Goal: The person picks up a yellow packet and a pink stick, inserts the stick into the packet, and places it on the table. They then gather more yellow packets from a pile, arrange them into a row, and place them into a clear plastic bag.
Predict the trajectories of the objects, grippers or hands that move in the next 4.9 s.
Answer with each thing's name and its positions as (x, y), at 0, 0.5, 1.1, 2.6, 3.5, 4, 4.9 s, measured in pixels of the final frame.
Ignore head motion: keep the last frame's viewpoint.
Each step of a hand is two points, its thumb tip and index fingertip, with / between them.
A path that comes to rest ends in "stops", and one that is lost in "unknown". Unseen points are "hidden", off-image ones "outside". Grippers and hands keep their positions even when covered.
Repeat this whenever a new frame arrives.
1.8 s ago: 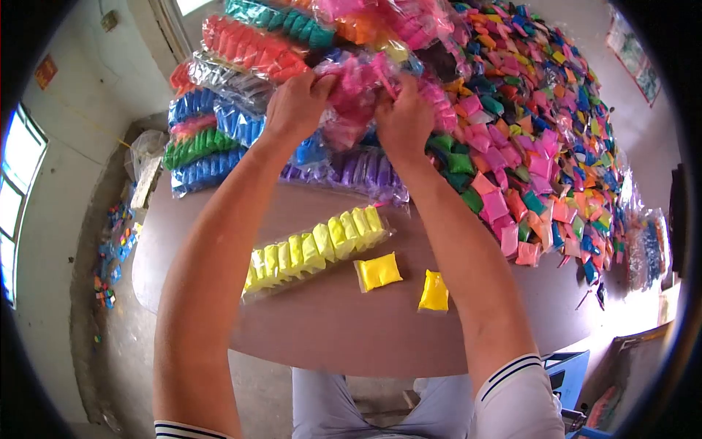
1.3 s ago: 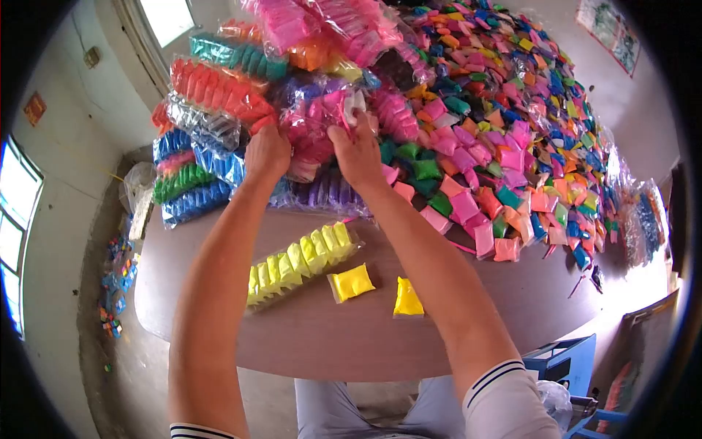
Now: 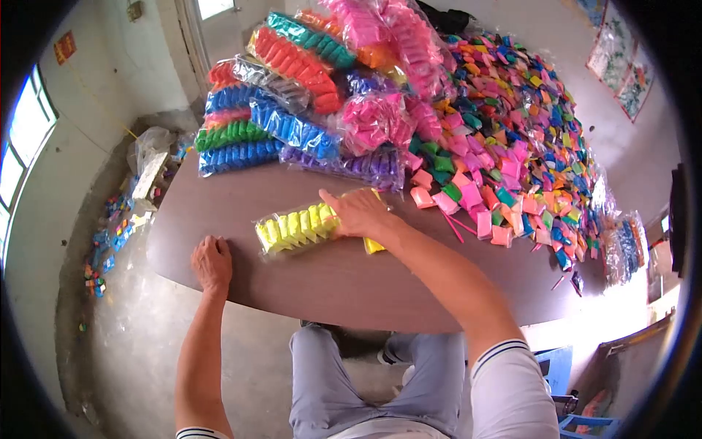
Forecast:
clear bag of pale yellow packets: (313, 223) (391, 120) (368, 85) (400, 106) (400, 106) (400, 106) (419, 138)
pink stick: hidden (374, 190) (374, 190) (331, 237) (343, 226) (436, 213) (422, 221)
pale yellow packet: hidden (269, 243) (269, 243) (336, 218) (370, 191) (424, 190) (424, 190)
pale yellow packet: hidden (323, 217) (323, 217) (395, 230) (473, 234) stops
pale yellow packet: hidden (337, 210) (337, 210) (392, 208) (439, 210) hidden hidden
right hand: (332, 232)/(334, 203) (408, 149)/(417, 139) (378, 107)/(383, 80) (332, 230)/(333, 210) (348, 214)/(350, 194) (445, 213)/(444, 205) (431, 208)/(421, 189)

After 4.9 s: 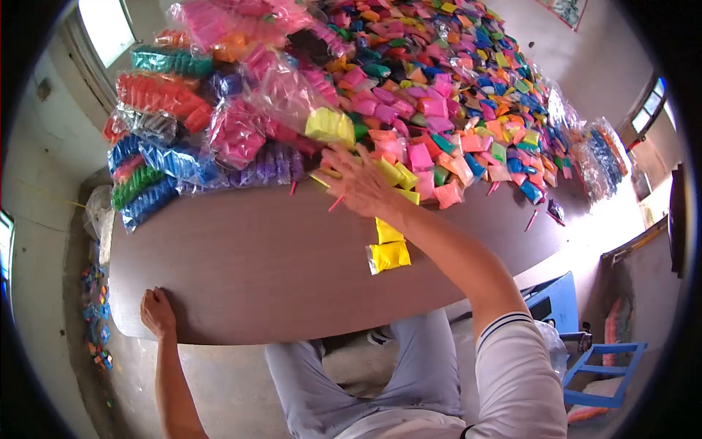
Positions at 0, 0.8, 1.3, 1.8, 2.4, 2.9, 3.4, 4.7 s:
clear bag of pale yellow packets: (313, 112) (343, 57) (373, 78) stops
pink stick: (336, 204) hidden hidden hidden hidden hidden (458, 220) (400, 200)
pale yellow packet: (407, 198) (407, 198) (407, 198) (404, 199) (385, 160) stops
left hand: (155, 289)/(157, 300) (155, 288)/(157, 302) (155, 288)/(157, 301) (155, 288)/(156, 300) (155, 287)/(156, 300) (154, 290)/(156, 297) (237, 273)/(235, 279) (235, 271)/(232, 275)
right hand: (338, 187)/(319, 172) (338, 95)/(344, 103) (423, 87)/(415, 109) (411, 208)/(418, 181) (385, 152)/(392, 139) (442, 230)/(446, 230) (459, 223)/(453, 222) (390, 224)/(405, 217)

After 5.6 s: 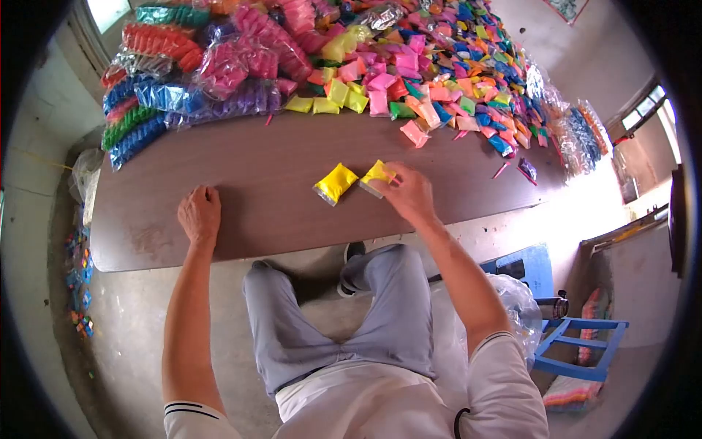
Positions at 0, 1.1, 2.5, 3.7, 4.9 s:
bright yellow packet: (377, 178) (292, 158) stops
bright yellow packet: (336, 183) (275, 157) (269, 164) stops
right hand: (378, 181)/(390, 169) (281, 170)/(281, 147) (440, 119)/(440, 125) (442, 87)/(445, 80) (490, 94)/(484, 95)

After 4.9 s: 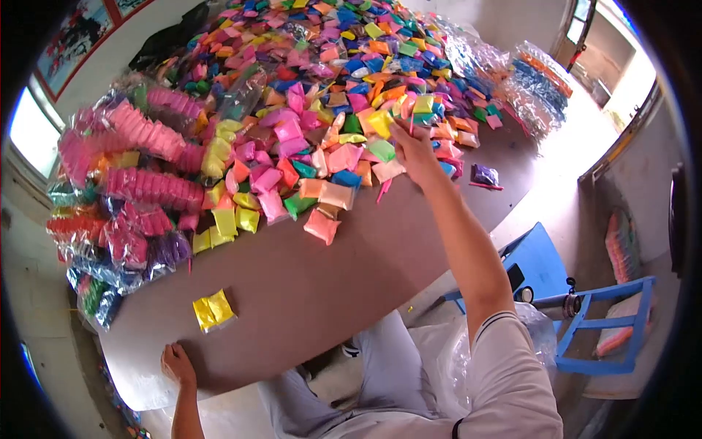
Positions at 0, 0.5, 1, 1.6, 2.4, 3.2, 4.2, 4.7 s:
bright yellow packet: (380, 123) (285, 332) (268, 406) (293, 405) (292, 394) (294, 392) (305, 411) (240, 300)
pink stick: (410, 123) (325, 327) (282, 398) (310, 401) (313, 386) (309, 385) (304, 394) (248, 287)
left hand: (173, 344)/(176, 353) (228, 371)/(248, 380) (272, 412)/(288, 404) (289, 409)/(307, 408) (292, 405)/(307, 407) (298, 401)/(311, 408) (292, 404)/(302, 407) (179, 353)/(190, 362)
right hand: (393, 126)/(388, 129) (302, 330)/(295, 327) (272, 405)/(277, 405) (294, 416)/(292, 410) (298, 398)/(299, 397) (291, 397)/(292, 394) (296, 411)/(288, 397) (245, 294)/(245, 286)

